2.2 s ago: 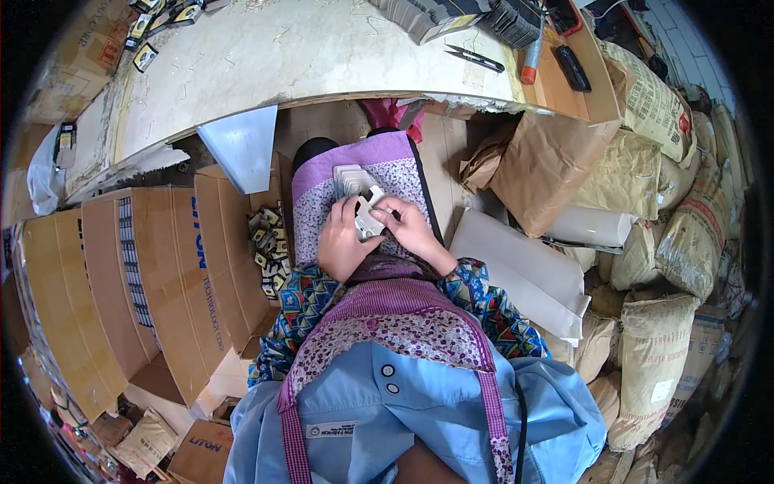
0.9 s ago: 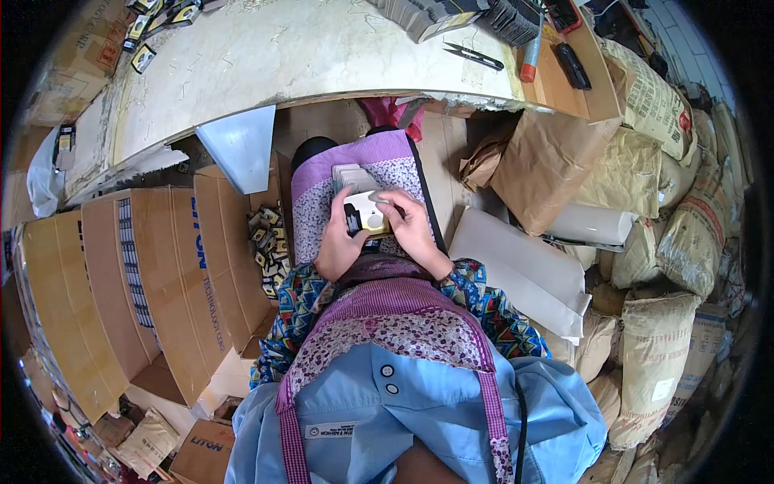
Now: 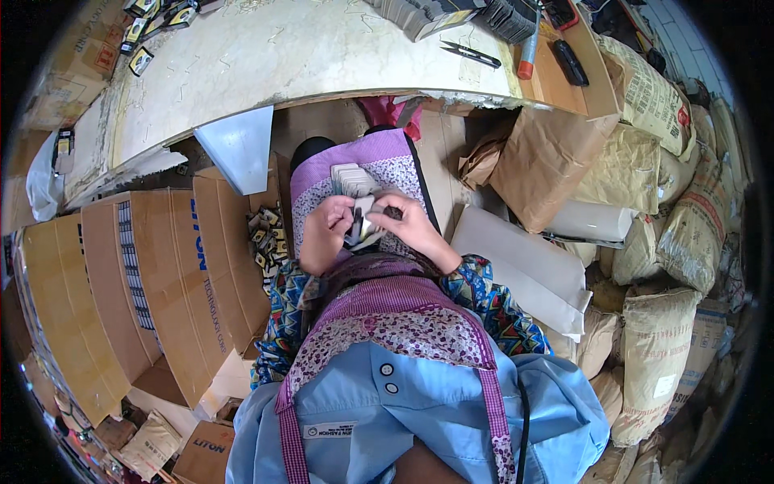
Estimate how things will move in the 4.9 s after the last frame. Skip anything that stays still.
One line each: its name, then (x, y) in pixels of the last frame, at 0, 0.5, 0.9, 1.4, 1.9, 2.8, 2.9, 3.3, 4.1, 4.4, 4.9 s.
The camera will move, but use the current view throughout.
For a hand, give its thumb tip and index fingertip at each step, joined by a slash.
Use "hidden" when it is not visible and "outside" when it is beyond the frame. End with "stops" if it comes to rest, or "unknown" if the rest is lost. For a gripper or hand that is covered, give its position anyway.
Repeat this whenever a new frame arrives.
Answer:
left hand: (351, 222)/(353, 201) (362, 232)/(350, 213) (356, 231)/(352, 207) (374, 239)/(360, 198) (374, 229)/(352, 197) (370, 229)/(348, 188) (377, 230)/(350, 187) (366, 217)/(358, 197) (362, 223)/(362, 204) (360, 224)/(361, 207) (355, 231)/(351, 210)
right hand: (373, 218)/(377, 214) (373, 218)/(375, 213) (371, 229)/(375, 215) (374, 218)/(375, 216) (369, 220)/(371, 217) (370, 215)/(375, 211) (365, 220)/(372, 212) (373, 207)/(380, 188) (381, 197)/(379, 196) (379, 215)/(378, 213) (375, 220)/(380, 209)

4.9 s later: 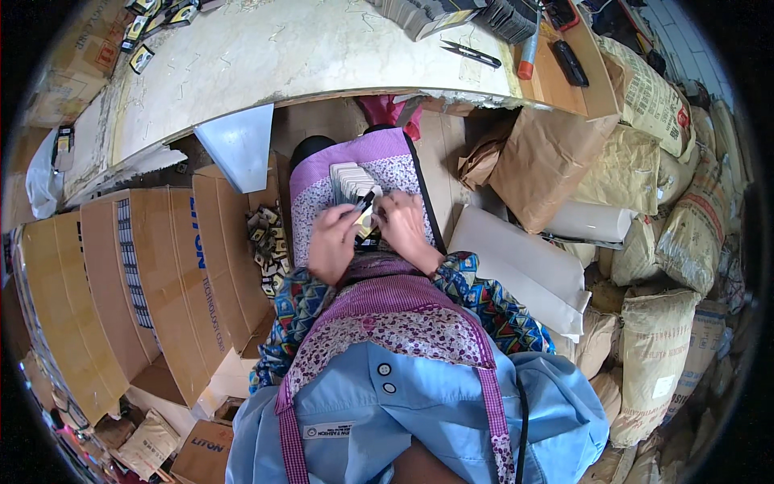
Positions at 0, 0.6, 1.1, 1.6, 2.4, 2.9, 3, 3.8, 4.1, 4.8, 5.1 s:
small black and yellow carton: (365, 214) (372, 220) (373, 221) (370, 232) hidden hidden hidden hidden hidden hidden hidden
left hand: (355, 229)/(351, 207) (373, 235)/(366, 199) (360, 217)/(361, 200) (359, 219)/(358, 205) (362, 218)/(350, 195) (363, 220)/(360, 203) (364, 220)/(360, 203) (370, 228)/(355, 199) (357, 215)/(351, 195) (361, 218)/(356, 199) (360, 218)/(357, 201)
right hand: (376, 218)/(380, 206) (372, 215)/(380, 208) (381, 205)/(374, 196) (378, 209)/(376, 207) (372, 214)/(372, 205) (377, 202)/(374, 196) (377, 199)/(375, 196) (372, 216)/(375, 203) (370, 214)/(369, 204) (377, 200)/(377, 192) (378, 195)/(378, 195)

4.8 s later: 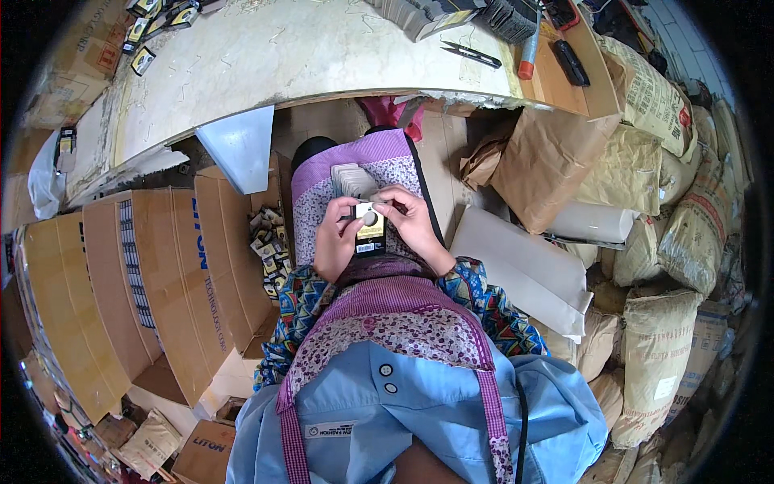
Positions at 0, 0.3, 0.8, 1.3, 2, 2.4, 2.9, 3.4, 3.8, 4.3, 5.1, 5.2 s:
small black and yellow carton: hidden hidden hidden hidden hidden hidden (359, 220) (371, 222) (369, 223) (371, 229) stops
right hand: (377, 202)/(377, 195) (379, 198)/(378, 197) (379, 212)/(376, 209) (372, 222)/(377, 212) (378, 202)/(378, 187) (375, 208)/(374, 206) (371, 217)/(377, 209) (379, 202)/(374, 197) (379, 206)/(376, 193) (375, 201)/(375, 199) (379, 218)/(377, 200) (380, 220)/(379, 202)

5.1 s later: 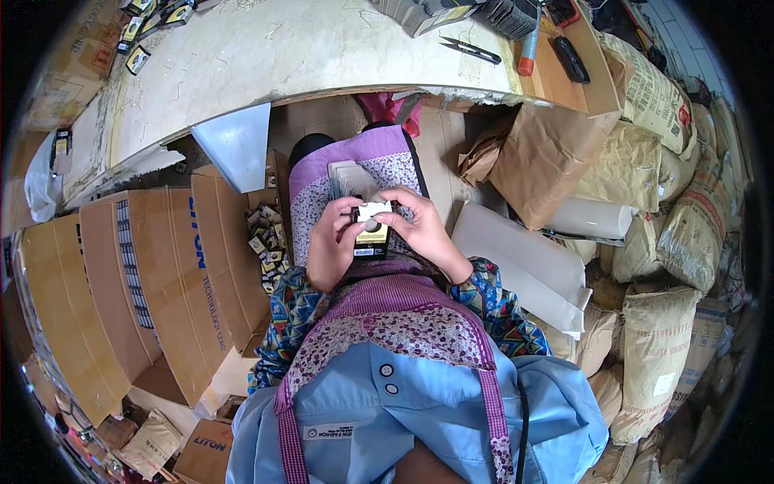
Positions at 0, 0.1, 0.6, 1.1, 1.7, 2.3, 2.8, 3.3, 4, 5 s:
small black and yellow carton: (373, 229) (373, 231) (374, 242) (378, 242) (375, 241) (369, 245) (320, 247) hidden hidden hidden
left hand: (362, 225)/(358, 200) (362, 228)/(360, 205) (364, 230)/(364, 213) (368, 234)/(360, 202) (362, 230)/(363, 221) (359, 232)/(362, 215) (318, 235)/(320, 221) (356, 225)/(354, 214) (357, 217)/(361, 196) (351, 226)/(344, 200)
right hand: (379, 217)/(377, 200) (380, 219)/(379, 202) (379, 228)/(381, 210) (382, 212)/(381, 203) (383, 213)/(380, 206) (382, 232)/(381, 223) (379, 224)/(380, 214) (379, 225)/(379, 211) (379, 206)/(375, 193) (370, 221)/(376, 210)

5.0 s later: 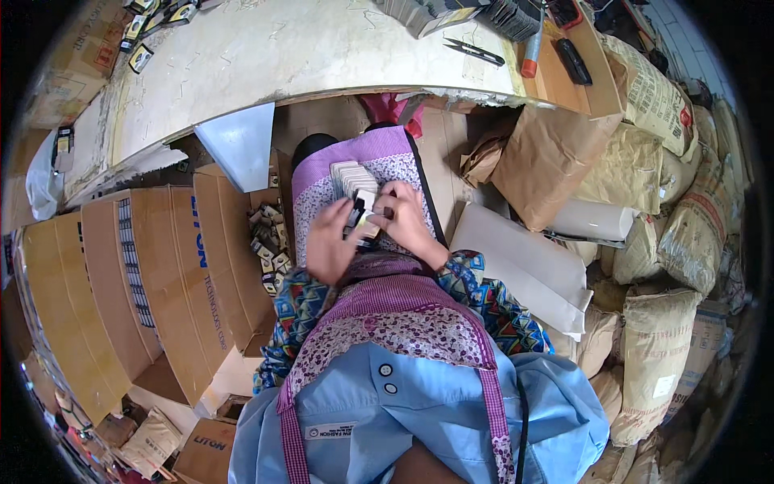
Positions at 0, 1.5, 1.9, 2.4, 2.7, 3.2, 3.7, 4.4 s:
left hand: (354, 225)/(348, 198) (317, 215)/(309, 201) (364, 216)/(355, 194) (364, 218)/(363, 200) (362, 218)/(360, 202) (348, 218)/(346, 204) (371, 219)/(355, 194) (364, 220)/(362, 204)
right hand: (374, 219)/(379, 209) (378, 221)/(379, 203) (373, 212)/(373, 203) (379, 202)/(378, 197) (377, 208)/(377, 205) (376, 224)/(374, 200) (370, 217)/(370, 206) (378, 201)/(379, 199)

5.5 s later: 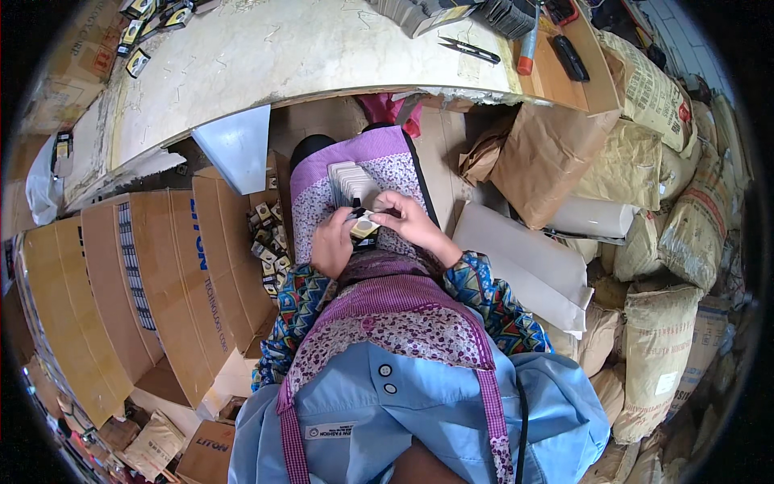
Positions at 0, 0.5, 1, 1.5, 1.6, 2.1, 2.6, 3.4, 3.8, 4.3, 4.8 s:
left hand: (354, 223)/(351, 211) (360, 229)/(350, 198) (356, 213)/(346, 200) (361, 219)/(357, 195) (362, 221)/(361, 200) (366, 224)/(367, 207) (363, 221)/(360, 200) (367, 224)/(357, 201) (369, 225)/(366, 207) (342, 226)/(339, 211) (375, 232)/(358, 196)
right hand: (372, 218)/(375, 206) (376, 211)/(378, 207) (376, 204)/(382, 182) (385, 199)/(377, 193) (381, 202)/(376, 191) (386, 198)/(387, 192) (379, 208)/(379, 200) (380, 200)/(381, 194) (382, 208)/(382, 203) (384, 216)/(384, 206) (370, 216)/(373, 206)

